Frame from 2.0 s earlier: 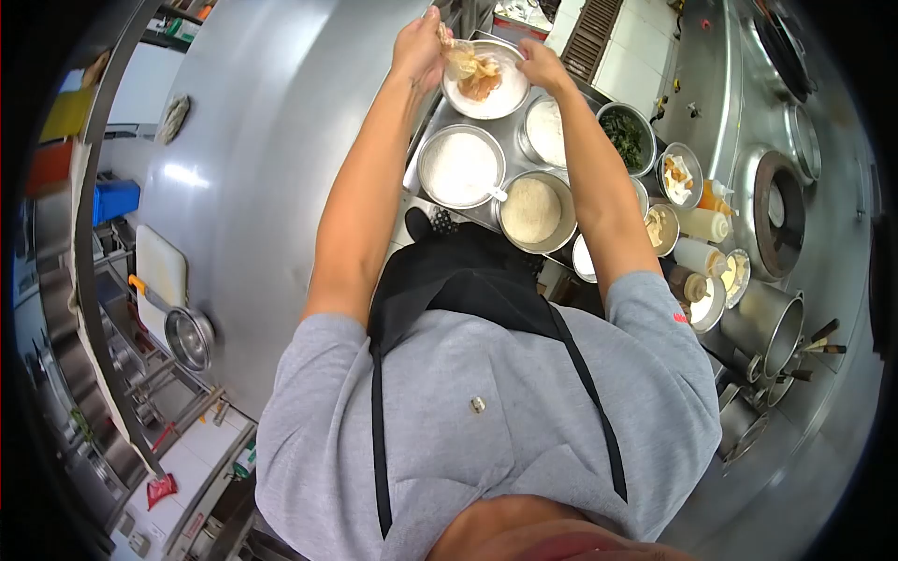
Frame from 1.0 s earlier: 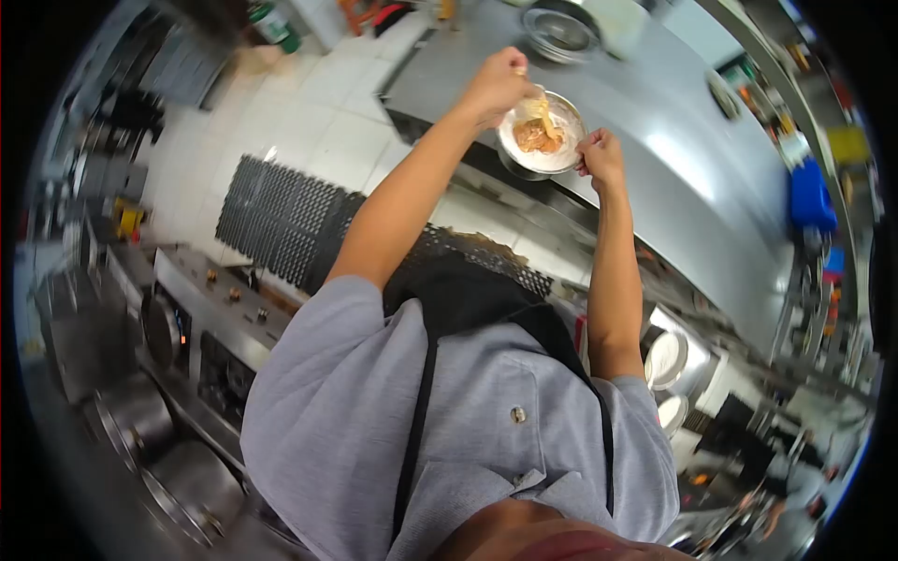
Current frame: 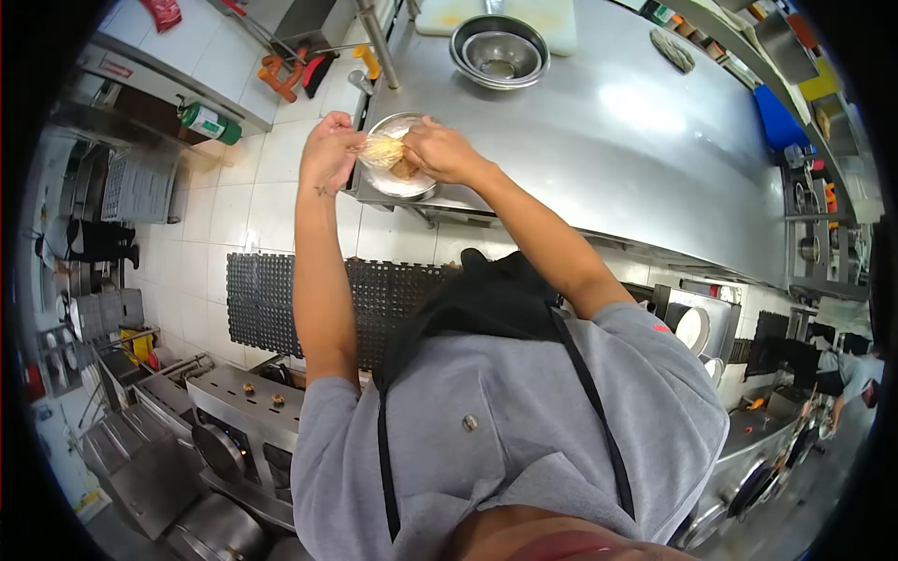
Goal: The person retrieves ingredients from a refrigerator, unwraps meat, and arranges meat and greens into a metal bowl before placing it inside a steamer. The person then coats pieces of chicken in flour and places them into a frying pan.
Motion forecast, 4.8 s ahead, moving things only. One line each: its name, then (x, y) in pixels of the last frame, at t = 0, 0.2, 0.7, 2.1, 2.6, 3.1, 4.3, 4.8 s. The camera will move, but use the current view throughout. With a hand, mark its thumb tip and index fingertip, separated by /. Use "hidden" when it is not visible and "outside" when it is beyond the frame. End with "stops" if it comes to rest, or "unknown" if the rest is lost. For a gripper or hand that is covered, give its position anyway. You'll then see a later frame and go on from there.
metal bowl of flour: (400, 157) (400, 157) (400, 157) (249, 335) (227, 335) (211, 325) (211, 343) (201, 357)
clear plastic bag: (382, 150) (378, 142) (424, 69) hidden hidden hidden hidden hidden
left hand: (364, 133)/(350, 122) (361, 124)/(350, 114) (415, 47)/(407, 34) (253, 359)/(257, 358) (232, 354)/(237, 358) (214, 341)/(221, 345) (218, 364)/(219, 363) (211, 374)/(212, 373)
right hand: (408, 151)/(414, 149) (411, 141)/(420, 142) (421, 154)/(415, 145) (263, 339)/(252, 348) (239, 344)/(229, 349) (220, 332)/(209, 341) (212, 345)/(209, 352) (180, 353)/(176, 365)

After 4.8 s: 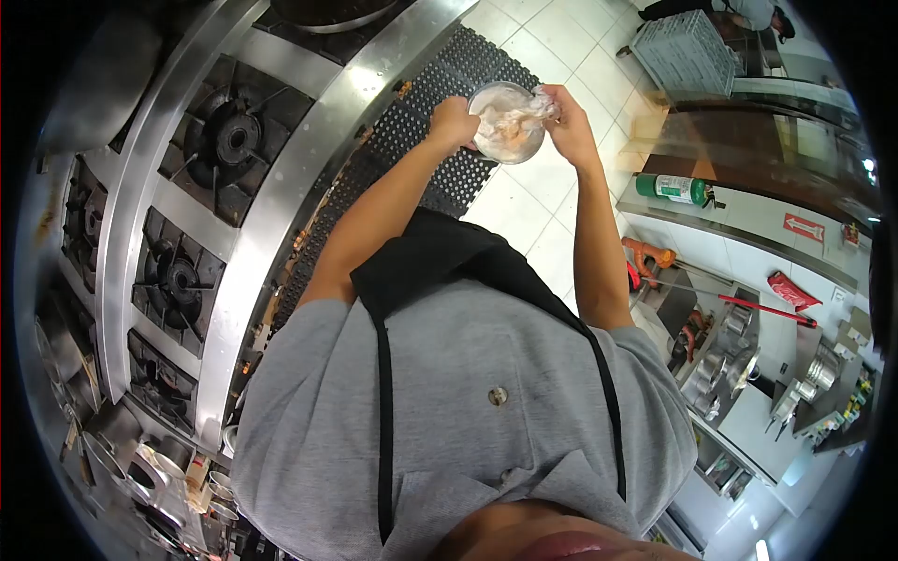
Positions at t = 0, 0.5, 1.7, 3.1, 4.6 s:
metal bowl of flour: (505, 122) (498, 111) (438, 108) (416, 261) (362, 144)
piece of chicken: hidden hidden hidden (417, 248) outside
left hand: (472, 121)/(472, 120) (465, 110)/(460, 113) (405, 119)/(399, 118) (419, 279)/(414, 279) (372, 181)/(369, 175)
right hand: (544, 121)/(536, 93) (488, 110)/(490, 89) (432, 135)/(417, 118) (413, 250)/(402, 250) outside

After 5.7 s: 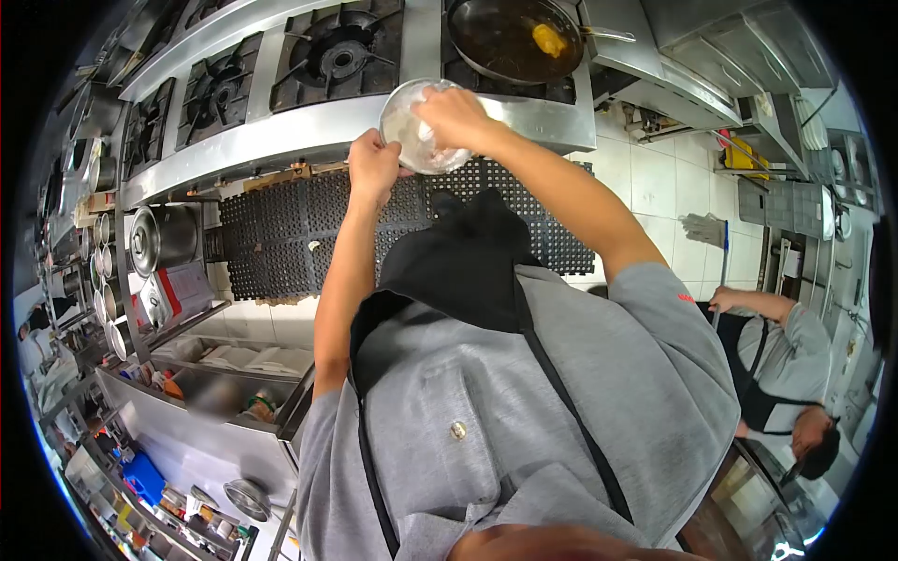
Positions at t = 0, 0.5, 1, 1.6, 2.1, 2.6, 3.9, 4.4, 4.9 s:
metal bowl of flour: (428, 126) (451, 75) (406, 110) (418, 127) (427, 88) (401, 101) (119, 373) (114, 347) (110, 374)
piece of chicken: (428, 132) (477, 24) (499, 32) (499, 31) (499, 31) (499, 31) hidden hidden hidden
piece of chicken: (445, 156) (445, 156) (445, 156) (445, 156) (414, 49) (530, 20) hidden hidden hidden
left hand: (396, 145)/(392, 152) (420, 87)/(417, 91) (377, 127)/(373, 133) (386, 144)/(382, 151) (395, 106)/(390, 111) (373, 119)/(370, 123) (122, 386)/(122, 385) (110, 357)/(113, 358) (73, 346)/(75, 349)
right hand: (435, 130)/(426, 116) (490, 20)/(487, 7) (503, 16)/(497, 8) (433, 116)/(423, 117) (437, 35)/(424, 29) (547, 15)/(540, 7) (171, 199)/(170, 193) (105, 235)/(105, 234) (107, 298)/(109, 302)

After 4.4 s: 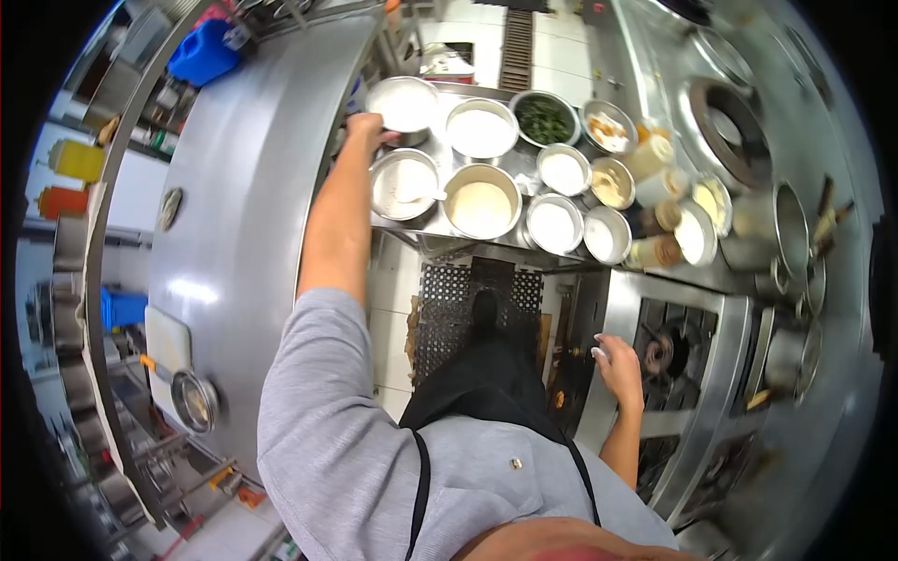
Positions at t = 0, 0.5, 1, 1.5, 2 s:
metal bowl of flour: (401, 107) (337, 218) (337, 218) (337, 218) hidden
left hand: (381, 117)/(380, 114) (427, 97)/(418, 86) (257, 502)/(257, 496) (372, 559)/(374, 559) (271, 543)/(275, 541)
right hand: (597, 352)/(600, 340) (495, 297)/(485, 285) (349, 494)/(341, 489) (259, 556)/(258, 553) (173, 554)/(173, 554)

